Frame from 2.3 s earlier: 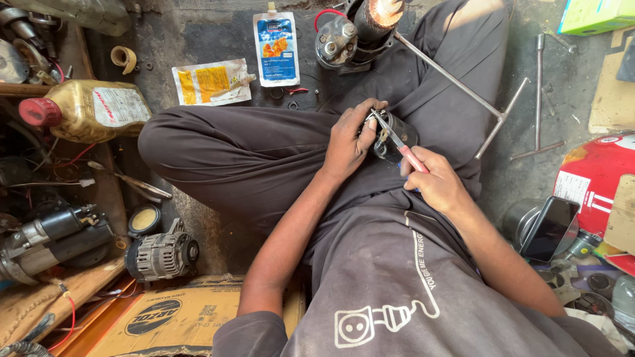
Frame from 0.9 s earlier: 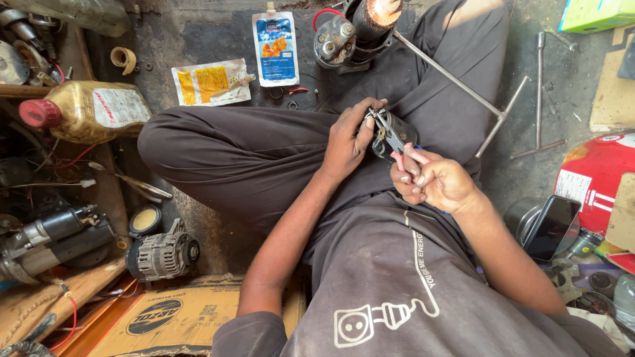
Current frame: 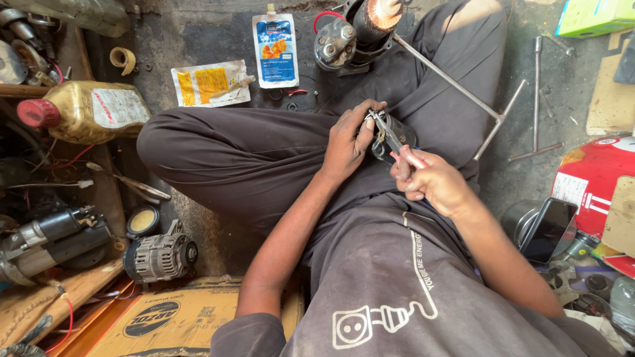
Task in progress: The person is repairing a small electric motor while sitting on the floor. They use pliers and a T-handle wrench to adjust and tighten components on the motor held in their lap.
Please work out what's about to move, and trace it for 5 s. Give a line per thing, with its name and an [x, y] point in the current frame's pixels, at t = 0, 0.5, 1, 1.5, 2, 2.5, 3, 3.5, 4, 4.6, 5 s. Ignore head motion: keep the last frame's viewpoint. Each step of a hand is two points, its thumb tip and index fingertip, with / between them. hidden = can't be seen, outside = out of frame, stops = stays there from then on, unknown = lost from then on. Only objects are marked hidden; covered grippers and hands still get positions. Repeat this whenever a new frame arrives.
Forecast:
right hand: [407, 184]/[403, 173] [404, 168]/[394, 180] [419, 182]/[410, 176] [404, 178]/[391, 166] [405, 181]/[396, 174] [406, 183]/[395, 176] [410, 174]/[407, 171] [409, 182]/[399, 175] [406, 184]/[394, 166] [406, 178]/[391, 161] [411, 164]/[413, 159]

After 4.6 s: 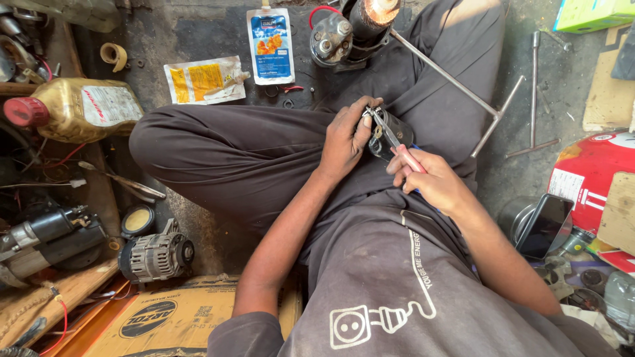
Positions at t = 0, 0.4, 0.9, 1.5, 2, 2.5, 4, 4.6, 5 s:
red-handled needle-nose pliers: [398, 148] [402, 145] [404, 146] [401, 146] [419, 153] [416, 164] stops
long T-handle socket wrench: [452, 79] [452, 79] [452, 79] [452, 79] [452, 79] [454, 81] [445, 114] [455, 105] [452, 108]
left hand: [371, 116]/[374, 98] [372, 116]/[374, 99] [373, 116]/[375, 99] [371, 116]/[376, 98] [362, 107]/[369, 91] [355, 100]/[368, 91] [363, 101]/[361, 88] stops
right hand: [405, 176]/[390, 159] [410, 162]/[412, 156] [410, 161]/[414, 157] [411, 175]/[402, 164] [426, 175]/[420, 155] [481, 117]/[516, 93] [523, 116]/[531, 104] [533, 105]/[539, 84] [500, 117]/[512, 94]

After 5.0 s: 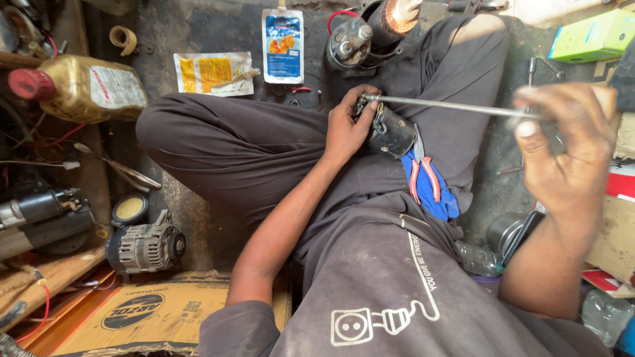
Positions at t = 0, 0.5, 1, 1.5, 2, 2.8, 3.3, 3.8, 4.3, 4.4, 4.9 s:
long T-handle socket wrench: [469, 108] [476, 98] [465, 116] [473, 110] [472, 101] [466, 103] [471, 99] [473, 99] [472, 104] [478, 99] [473, 96]
right hand: [511, 123]/[523, 103] [567, 121]/[579, 63] [445, 98]/[474, 88] [452, 91]/[476, 75] [451, 97]/[466, 89] [459, 91]/[480, 85] [459, 88]/[470, 80] [462, 90]/[471, 82] [457, 96]/[473, 93] [459, 83]/[469, 76] [462, 91]/[472, 88]

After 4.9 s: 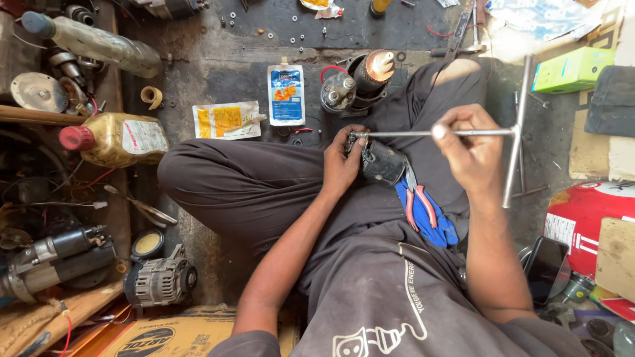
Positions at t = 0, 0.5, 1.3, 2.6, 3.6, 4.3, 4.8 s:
long T-handle socket wrench: [446, 133] [451, 144] [446, 141] [432, 136] [438, 117] [426, 128] [420, 153]
right hand: [438, 128]/[447, 126] [458, 131]/[487, 106] [482, 147]/[450, 144] [493, 144]/[472, 121] [450, 110]/[447, 88] [532, 79]/[474, 104] [418, 146]/[402, 137]

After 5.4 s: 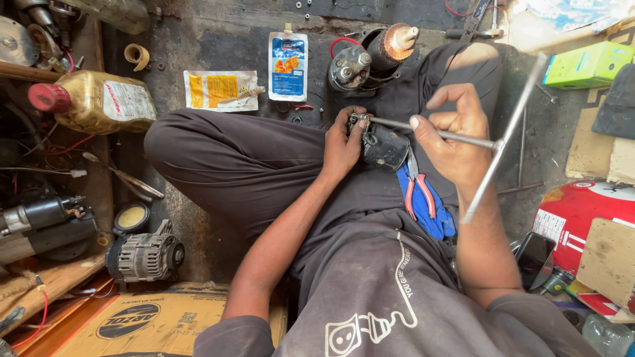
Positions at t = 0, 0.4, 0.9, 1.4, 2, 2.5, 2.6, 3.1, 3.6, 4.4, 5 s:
long T-handle socket wrench: [442, 134] [449, 131] [453, 127] [453, 116] [451, 104] [452, 115] [450, 126] [470, 105] [450, 169] [452, 119] [453, 130]
right hand: [418, 117]/[437, 105] [474, 126]/[480, 103] [485, 114]/[481, 115] [505, 95]/[483, 87] [494, 95]/[517, 81] [490, 92]/[466, 81] [479, 103]/[455, 93] [517, 80]/[495, 59] [414, 122]/[415, 120] [467, 123]/[469, 110] [461, 136]/[466, 121]

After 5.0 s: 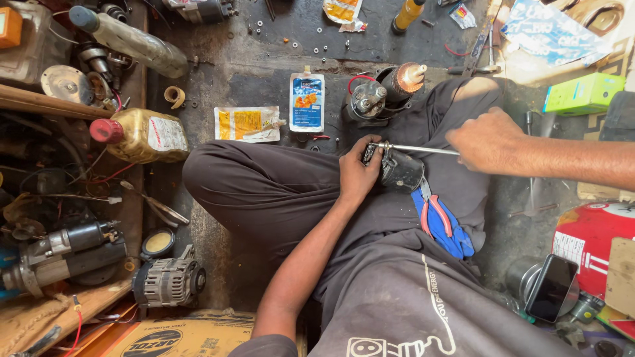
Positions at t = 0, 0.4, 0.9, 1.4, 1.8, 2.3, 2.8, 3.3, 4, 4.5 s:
long T-handle socket wrench: [461, 153] [460, 128] [416, 147] [463, 104] [429, 41] [452, 53] stops
black cylindrical motor housing with brush holder: [399, 169] [399, 169] [397, 172] [394, 167] [397, 164] [398, 164] [400, 168] [412, 172] [400, 177] [400, 177]
small metal nut: hidden hidden hidden hidden hidden [349, 33] [381, 79] [425, 143] [391, 155] [390, 158]
left hand: [380, 148]/[377, 136] [378, 147]/[374, 140] [380, 148]/[381, 140] [375, 147]/[373, 137] [377, 148]/[378, 136] [379, 148]/[380, 138] [374, 148]/[379, 140] [387, 158]/[382, 154] [388, 162]/[378, 159] [389, 165]/[379, 158]
right hand: [469, 159]/[472, 146] [449, 138]/[456, 131] [402, 151]/[394, 136] [452, 91]/[454, 91] [416, 48]/[414, 41] [359, 41]/[353, 24] [396, 35]/[390, 26] [428, 141]/[426, 129] [395, 158]/[398, 158] [394, 162]/[399, 155]

